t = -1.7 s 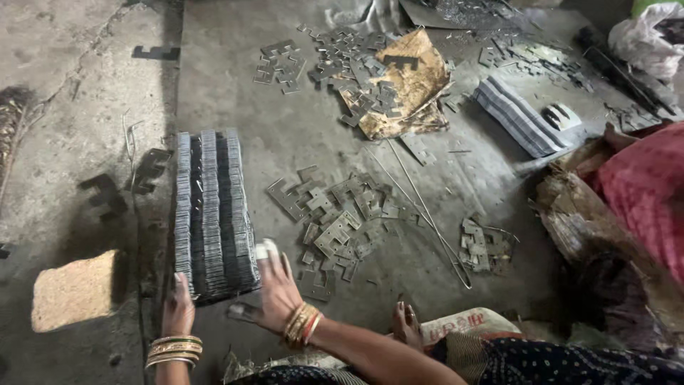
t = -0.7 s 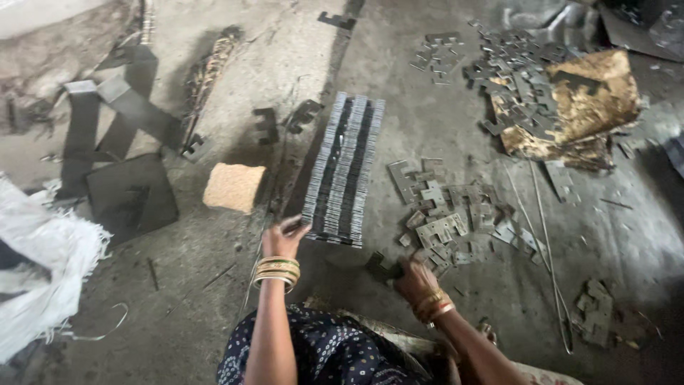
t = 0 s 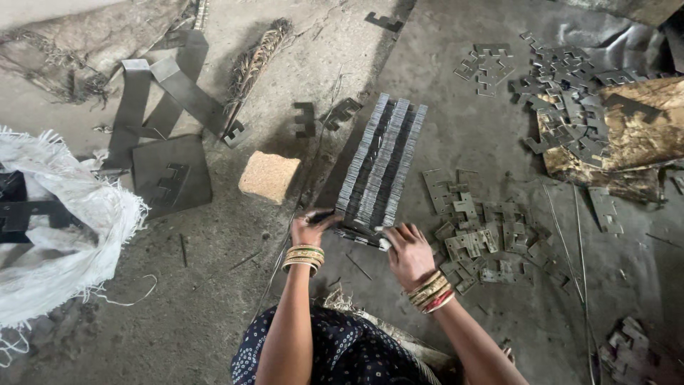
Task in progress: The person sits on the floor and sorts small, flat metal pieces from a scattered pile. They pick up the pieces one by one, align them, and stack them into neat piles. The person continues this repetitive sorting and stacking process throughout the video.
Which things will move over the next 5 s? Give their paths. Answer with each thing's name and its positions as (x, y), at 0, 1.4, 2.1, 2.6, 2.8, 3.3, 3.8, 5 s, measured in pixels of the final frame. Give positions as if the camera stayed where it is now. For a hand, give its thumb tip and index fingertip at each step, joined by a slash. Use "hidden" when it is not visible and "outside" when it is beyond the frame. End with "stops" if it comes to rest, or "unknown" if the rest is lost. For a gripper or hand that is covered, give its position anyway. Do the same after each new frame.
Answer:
light grey E-shaped metal plate: hidden hidden (532, 160) (510, 171) stops
left hand: (331, 218)/(329, 211) (346, 221)/(329, 211) (345, 221)/(322, 210) (423, 256)/(420, 249) (422, 264)/(418, 266) (414, 252)/(413, 250) (416, 246)/(423, 250) (424, 272)/(410, 255)
right hand: (391, 247)/(384, 228) (367, 255)/(381, 214) (509, 268)/(508, 245) (473, 263)/(473, 241) (465, 264)/(465, 258) (462, 273)/(470, 253) (476, 297)/(483, 283) (470, 279)/(466, 268)

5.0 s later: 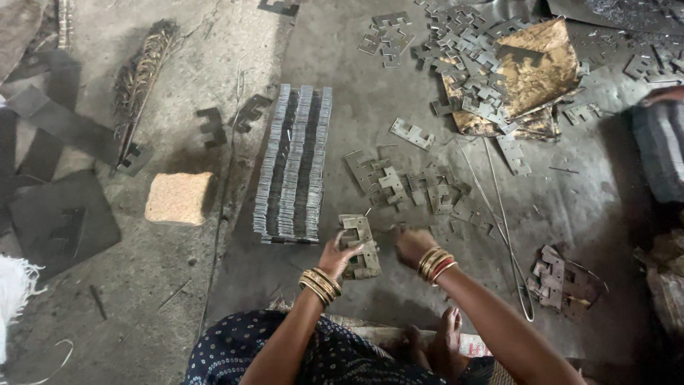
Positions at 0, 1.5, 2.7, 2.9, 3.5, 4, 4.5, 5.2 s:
small bunch of E-shaped metal plates: (359, 246) (365, 246) (363, 255) (368, 254) (369, 254) (368, 255) (367, 253) (354, 261)
left hand: (359, 247)/(346, 233) (358, 265)/(357, 253) (358, 257)/(350, 243) (363, 258)/(354, 243) (364, 259)/(356, 244) (363, 260)/(355, 246) (363, 259)/(358, 243) (269, 223)/(261, 212)
right hand: (404, 242)/(400, 232) (397, 249)/(394, 224) (383, 264)/(375, 250) (384, 267)/(375, 251) (378, 267)/(375, 252) (381, 266)/(375, 252) (381, 266)/(373, 250) (377, 268)/(369, 256)

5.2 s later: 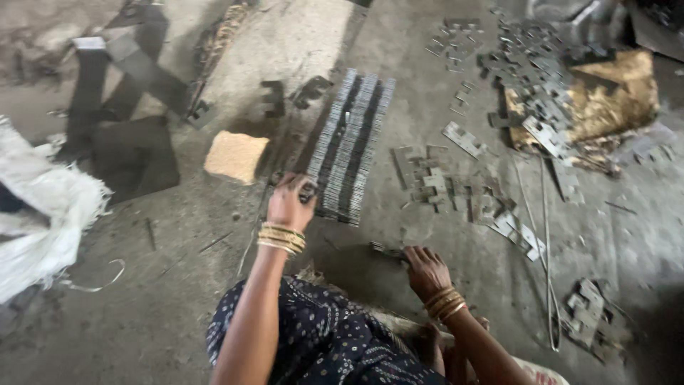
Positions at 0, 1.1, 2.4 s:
small bunch of E-shaped metal plates: (389, 252) (339, 212) (331, 212)
left hand: (320, 197)/(316, 185) (301, 191)/(300, 184) (318, 185)/(302, 177)
right hand: (410, 264)/(405, 250) (363, 219)/(360, 200) (343, 225)/(332, 184)

